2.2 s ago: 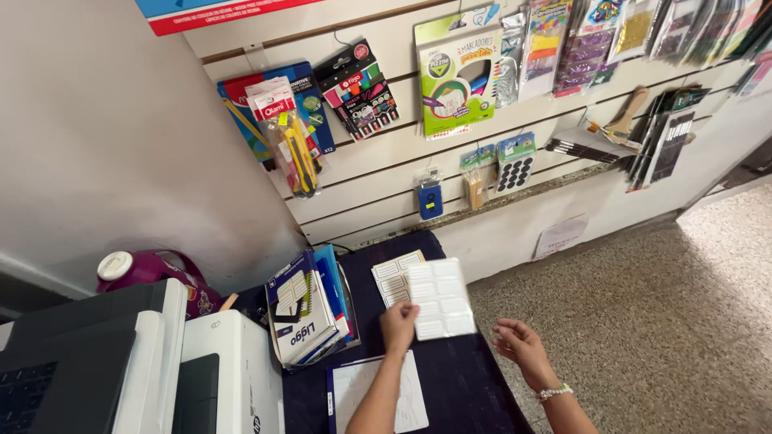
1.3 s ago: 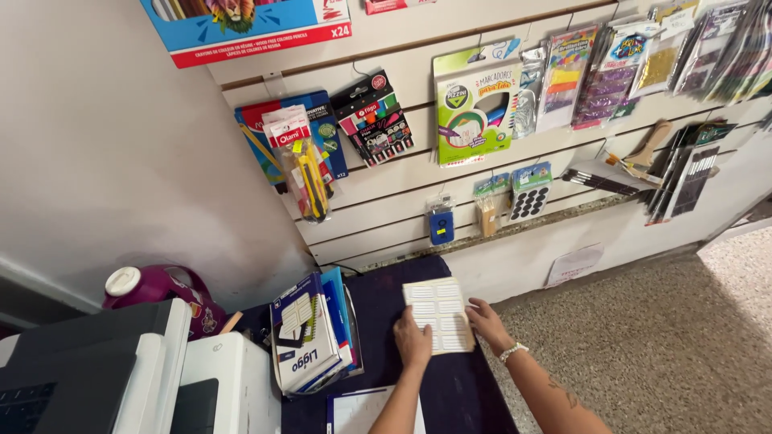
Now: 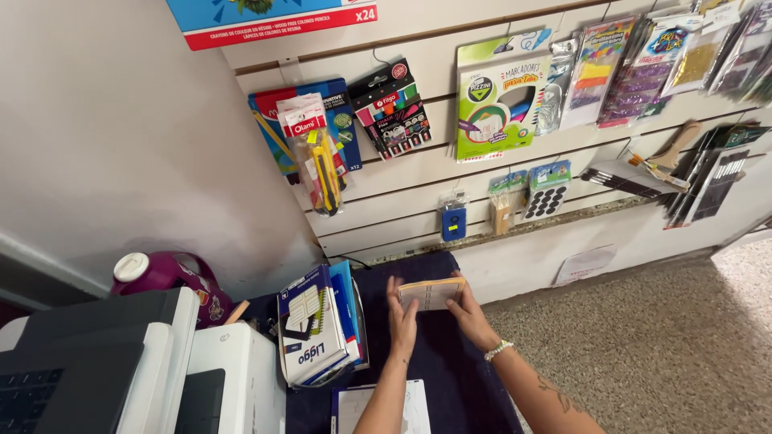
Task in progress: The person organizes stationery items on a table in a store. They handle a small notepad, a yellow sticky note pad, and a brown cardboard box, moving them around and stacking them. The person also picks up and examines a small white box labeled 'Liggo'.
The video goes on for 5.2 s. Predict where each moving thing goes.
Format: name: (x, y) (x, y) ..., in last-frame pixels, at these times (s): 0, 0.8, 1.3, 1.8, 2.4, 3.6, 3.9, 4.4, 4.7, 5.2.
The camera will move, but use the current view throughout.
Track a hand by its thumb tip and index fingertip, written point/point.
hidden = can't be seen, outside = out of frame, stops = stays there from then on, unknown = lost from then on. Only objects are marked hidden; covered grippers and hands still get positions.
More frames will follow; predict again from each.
stack of white label sheets with tan backing: (431, 294) (433, 295) (434, 294) (431, 291) (466, 291) (529, 305) (532, 305) (541, 312) (544, 314) (539, 308)
white and purple Liggo label box with grey inside: (380, 409) (380, 409) (380, 409) (389, 418) (453, 381) (435, 314) (437, 312) (437, 314) (441, 315) (442, 322)
left hand: (415, 299)/(391, 274) (465, 307)/(461, 269) (423, 289)/(384, 269) (388, 378)/(386, 363) (437, 400)/(424, 365) (425, 364)/(434, 314) (436, 336)/(437, 330) (411, 347)/(452, 317) (426, 346)/(449, 325) (389, 306)/(392, 285)
right hand: (447, 300)/(454, 270) (454, 292)/(446, 288) (454, 292)/(447, 287) (453, 293)/(448, 288) (490, 296)/(486, 295) (548, 320)/(543, 314) (550, 320)/(546, 314) (558, 329)/(555, 325) (561, 329)/(558, 325) (556, 324)/(553, 321)

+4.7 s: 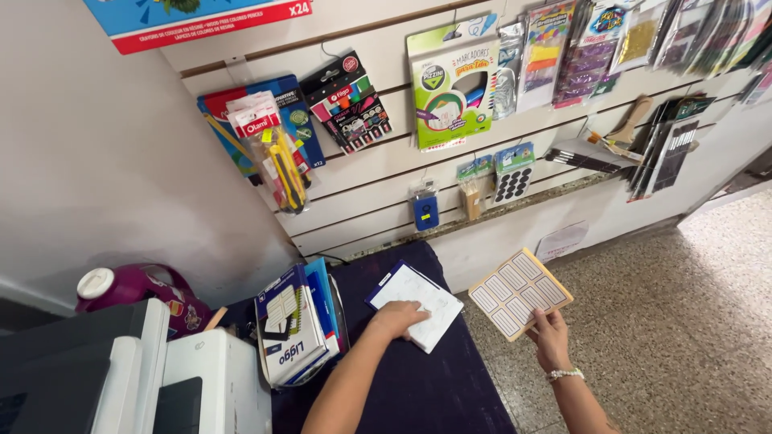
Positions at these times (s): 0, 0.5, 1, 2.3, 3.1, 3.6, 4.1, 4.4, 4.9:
stack of white label sheets with tan backing: (520, 294) (514, 289) (514, 290) (491, 301) (418, 327) (399, 301) (405, 297) (384, 283) (390, 304)
white and purple Liggo label box with grey inside: (416, 306) (411, 314) (401, 333) (419, 350) (405, 378) (405, 378) (405, 378) (403, 363) (412, 365)
left hand: (407, 338)/(429, 315) (364, 302)/(366, 281) (356, 307)/(357, 309) (436, 395)/(424, 341) (391, 330)/(393, 324) (377, 300)/(372, 285) (391, 303)/(382, 286) (376, 296)/(370, 289) (379, 315)/(373, 300)
right hand: (537, 308)/(534, 304) (532, 303)/(529, 300) (531, 303)/(529, 304) (480, 318)/(479, 304) (401, 320)/(382, 320) (414, 306)/(410, 301) (420, 304)/(421, 288) (416, 339)/(428, 289) (459, 318)/(454, 286)

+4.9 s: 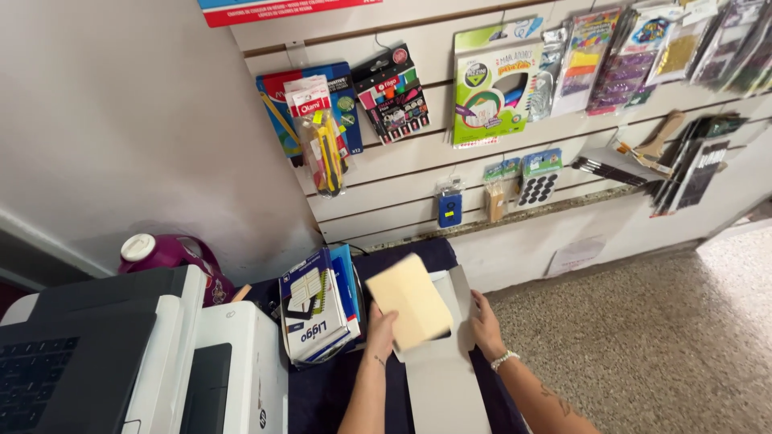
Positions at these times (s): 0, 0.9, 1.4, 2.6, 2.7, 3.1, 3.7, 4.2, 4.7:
stack of white label sheets with tan backing: (409, 301) (434, 337) (434, 337) (430, 318) (430, 318) (430, 318) (430, 318) hidden hidden
white and purple Liggo label box with grey inside: (438, 358) (439, 384) (443, 384) (440, 357) (440, 356) (438, 348) (438, 346) (431, 321) (428, 320)
left hand: (397, 312)/(391, 297) (412, 332)/(397, 298) (412, 330)/(394, 297) (440, 351)/(415, 305) (432, 338)/(404, 303) (412, 340)/(422, 328) (415, 375)/(418, 340) (404, 337)/(394, 305) (413, 320)/(403, 307)
right hand: (476, 322)/(473, 289) (452, 298)/(441, 284) (456, 296)/(438, 275) (458, 295)/(434, 285) (457, 296)/(437, 283) (455, 287)/(452, 285) (475, 376)/(448, 329) (454, 325)/(459, 292) (452, 320)/(449, 301)

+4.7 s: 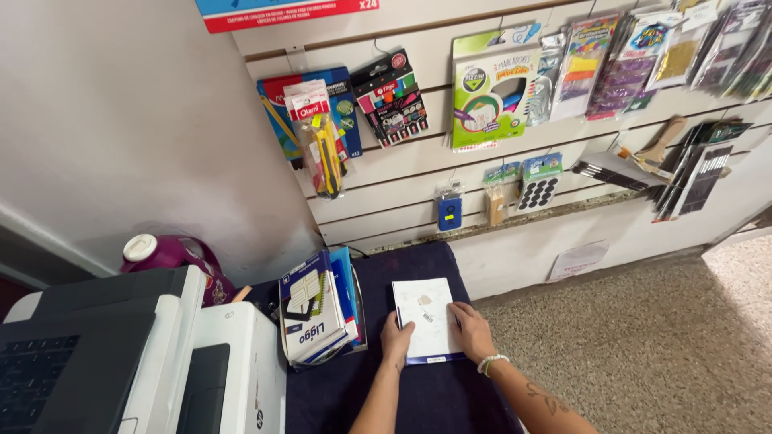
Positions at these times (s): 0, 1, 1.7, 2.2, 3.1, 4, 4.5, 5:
white and purple Liggo label box with grey inside: (427, 321) (461, 311) (392, 400) (335, 419) (326, 383) stops
white and purple Liggo label box with brown inside: (310, 305) (310, 305) (310, 305) (310, 305) (315, 297) (436, 303) (428, 288) (444, 320)
left hand: (412, 321)/(403, 308) (431, 315)/(417, 293) (362, 396)/(357, 382) (314, 430)/(306, 412) (341, 324)/(339, 310) (420, 260)/(419, 237) (425, 309)/(414, 287) (423, 337)/(425, 334)
right hand: (452, 322)/(449, 303) (479, 314)/(473, 308) (430, 374)/(421, 361) (422, 380)/(413, 374) (422, 379)/(414, 373) (457, 306)/(456, 291) (451, 294)/(455, 270) (473, 319)/(468, 336)

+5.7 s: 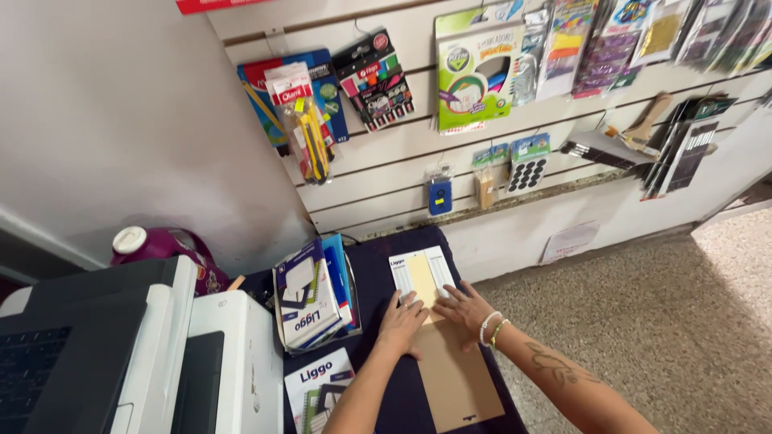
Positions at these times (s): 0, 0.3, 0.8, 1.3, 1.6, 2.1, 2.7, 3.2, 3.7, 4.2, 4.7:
white and purple Liggo label box with brown inside: (444, 338) (444, 336) (439, 334) (442, 336) (442, 326) (447, 331) (448, 318) (448, 318) (443, 322) (439, 319) (425, 279)
stack of label sheets with pale yellow backing: (422, 281) (422, 281) (422, 281) (427, 286) (429, 286) (436, 291) (446, 280) (499, 267) (493, 256) (471, 264) (517, 258)
left hand: (419, 359)/(428, 311) (423, 334)/(402, 300) (424, 345)/(400, 308) (410, 284)/(396, 264) (404, 268)/(406, 254) (412, 282)/(405, 262) (421, 262)/(436, 253) (399, 272)/(396, 260) (405, 329)/(418, 309) (419, 357)/(417, 309) (423, 323)/(416, 308)
right hand: (468, 351)/(433, 309) (453, 331)/(448, 293) (452, 345)/(458, 295) (453, 344)/(452, 301) (455, 343)/(452, 300) (456, 343)/(460, 303) (462, 316)/(477, 269) (509, 274)/(500, 271) (502, 266)/(490, 259) (483, 270)/(474, 267) (524, 268)/(518, 259)

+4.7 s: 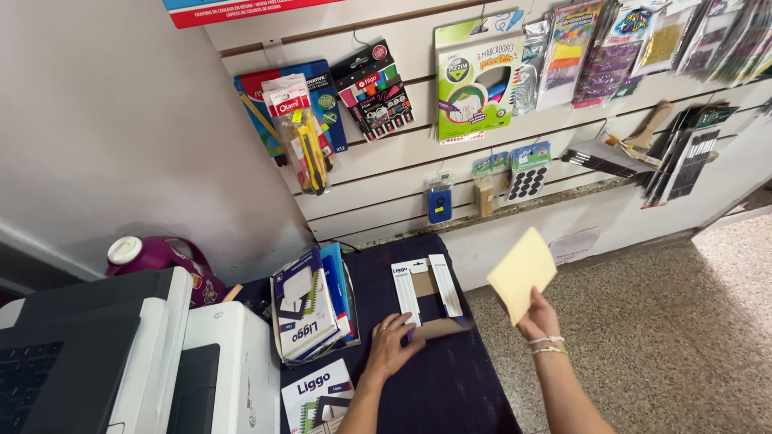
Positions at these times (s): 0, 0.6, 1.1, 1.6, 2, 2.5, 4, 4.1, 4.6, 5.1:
white and purple Liggo label box with brown inside: (428, 298) (426, 297) (407, 309) (326, 424) (326, 422) (322, 407) (322, 407) (322, 407) hidden hidden
stack of label sheets with pale yellow backing: (522, 275) (492, 295) (465, 306) (453, 311) (443, 309) (424, 294) (436, 311) (440, 306) (442, 307) (435, 301)
left hand: (426, 340)/(418, 324) (410, 315)/(390, 293) (403, 316)/(393, 302) outside/(312, 424) (334, 413)/(312, 397) (448, 312)/(432, 312) (419, 310)/(412, 291) (418, 309)/(410, 291) (421, 313)/(410, 294) (401, 299)/(398, 307)
right hand: (529, 284)/(522, 275) (504, 303)/(492, 295) (478, 310)/(465, 308) (466, 314)/(456, 313) (455, 307)/(453, 299) (445, 324)/(445, 314) (451, 313)/(446, 303) (454, 311)/(450, 301) (456, 309)/(450, 300) (465, 305)/(455, 304)

